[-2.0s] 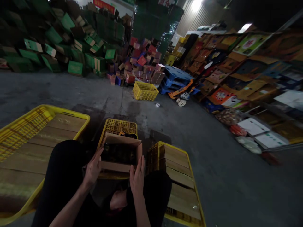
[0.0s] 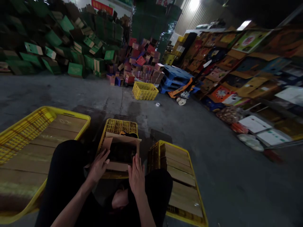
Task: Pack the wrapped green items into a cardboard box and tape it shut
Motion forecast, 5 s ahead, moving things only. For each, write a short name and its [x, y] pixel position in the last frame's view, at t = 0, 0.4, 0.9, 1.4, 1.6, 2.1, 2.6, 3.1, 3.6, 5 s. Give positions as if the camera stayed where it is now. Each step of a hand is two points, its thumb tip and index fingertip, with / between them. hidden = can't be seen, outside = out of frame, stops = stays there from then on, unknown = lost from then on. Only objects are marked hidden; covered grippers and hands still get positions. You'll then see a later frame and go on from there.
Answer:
right hand: [129, 167]/[134, 156] [129, 166]/[133, 156] [127, 164]/[128, 158] [124, 161]/[125, 159] [124, 161]/[125, 160] [124, 161]/[125, 161] [124, 162]/[125, 161] [125, 162]/[125, 159] [126, 158]/[129, 155] [125, 159]/[129, 155]

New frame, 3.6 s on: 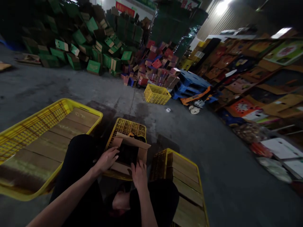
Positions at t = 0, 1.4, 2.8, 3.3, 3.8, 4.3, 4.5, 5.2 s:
left hand: [117, 155]/[120, 152] [118, 158]/[120, 155] [117, 143]/[118, 149] [114, 141]/[116, 147] [116, 148]/[115, 143] [113, 148]/[113, 140] stops
right hand: [134, 163]/[136, 159] [132, 163]/[136, 160] [146, 172]/[140, 162] [144, 165]/[142, 167] [144, 163]/[144, 156] [143, 163]/[149, 154] [143, 163]/[149, 154] [144, 156]/[154, 146]

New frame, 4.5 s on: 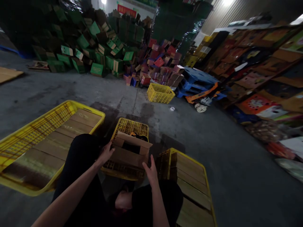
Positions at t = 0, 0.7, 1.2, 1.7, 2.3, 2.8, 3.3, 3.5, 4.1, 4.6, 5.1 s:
right hand: [145, 162]/[151, 154] [146, 156]/[156, 145] [149, 155]/[152, 146] [149, 159]/[149, 152] [148, 162]/[147, 155] [148, 161]/[147, 155] [147, 161]/[146, 156] [147, 161]/[146, 156] [144, 161]/[145, 155] [139, 162]/[145, 155] [136, 164]/[145, 156]

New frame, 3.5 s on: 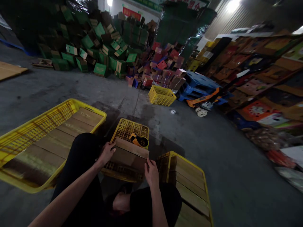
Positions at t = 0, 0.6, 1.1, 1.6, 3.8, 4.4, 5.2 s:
orange tape dispenser: [139, 140] [139, 140] [139, 140] [139, 140] [139, 140] [139, 140] [136, 134]
right hand: [147, 163]/[146, 158] [143, 163]/[145, 157] [139, 164]/[145, 157] [136, 166]/[144, 158] [126, 120]/[127, 120] [140, 125]/[140, 127] [137, 136]/[140, 136]

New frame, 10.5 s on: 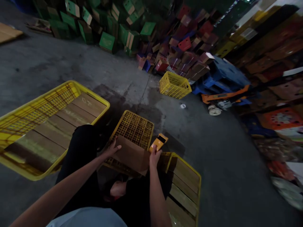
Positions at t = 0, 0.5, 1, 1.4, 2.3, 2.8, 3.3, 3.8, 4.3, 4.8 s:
brown cardboard box: [132, 155] [133, 155] [131, 156] [128, 157] [118, 161] stops
orange tape dispenser: [159, 143] [160, 152] [160, 151] [149, 153] [132, 151] [131, 152] [129, 152] [127, 152] [131, 153] hidden
left hand: [121, 144]/[118, 137] [121, 144]/[119, 136] [122, 144]/[120, 136] [122, 145]/[120, 136] [120, 135]/[121, 138] [123, 141]/[123, 143] [123, 143]/[124, 141] [121, 142]/[120, 144] [114, 137]/[115, 138] [107, 135]/[109, 135]
right hand: [156, 146]/[156, 149] [156, 154]/[156, 157] [155, 151]/[156, 155] [151, 154]/[149, 154] [133, 152]/[135, 155] [132, 152]/[133, 154] [129, 152]/[130, 152] [128, 152]/[129, 154] [132, 152]/[135, 158] unknown

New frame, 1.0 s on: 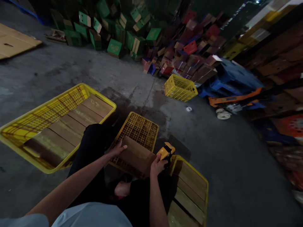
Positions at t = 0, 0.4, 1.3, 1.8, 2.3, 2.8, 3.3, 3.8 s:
brown cardboard box: [137, 156] [134, 157] [124, 160] stops
orange tape dispenser: [165, 153] [154, 154] [137, 151] [136, 152] [135, 152] [133, 152] [137, 153] hidden
left hand: [128, 145]/[126, 137] [128, 145]/[126, 137] [127, 136]/[128, 139] [129, 141]/[129, 143] [129, 143]/[130, 142] [127, 142]/[127, 144] [121, 137]/[121, 138] [114, 135]/[116, 136]
right hand: [160, 154]/[162, 158] [157, 155]/[155, 155] [139, 152]/[140, 155] [138, 152]/[139, 155] [136, 152]/[136, 152] [134, 152]/[135, 154] [138, 153]/[141, 158] unknown

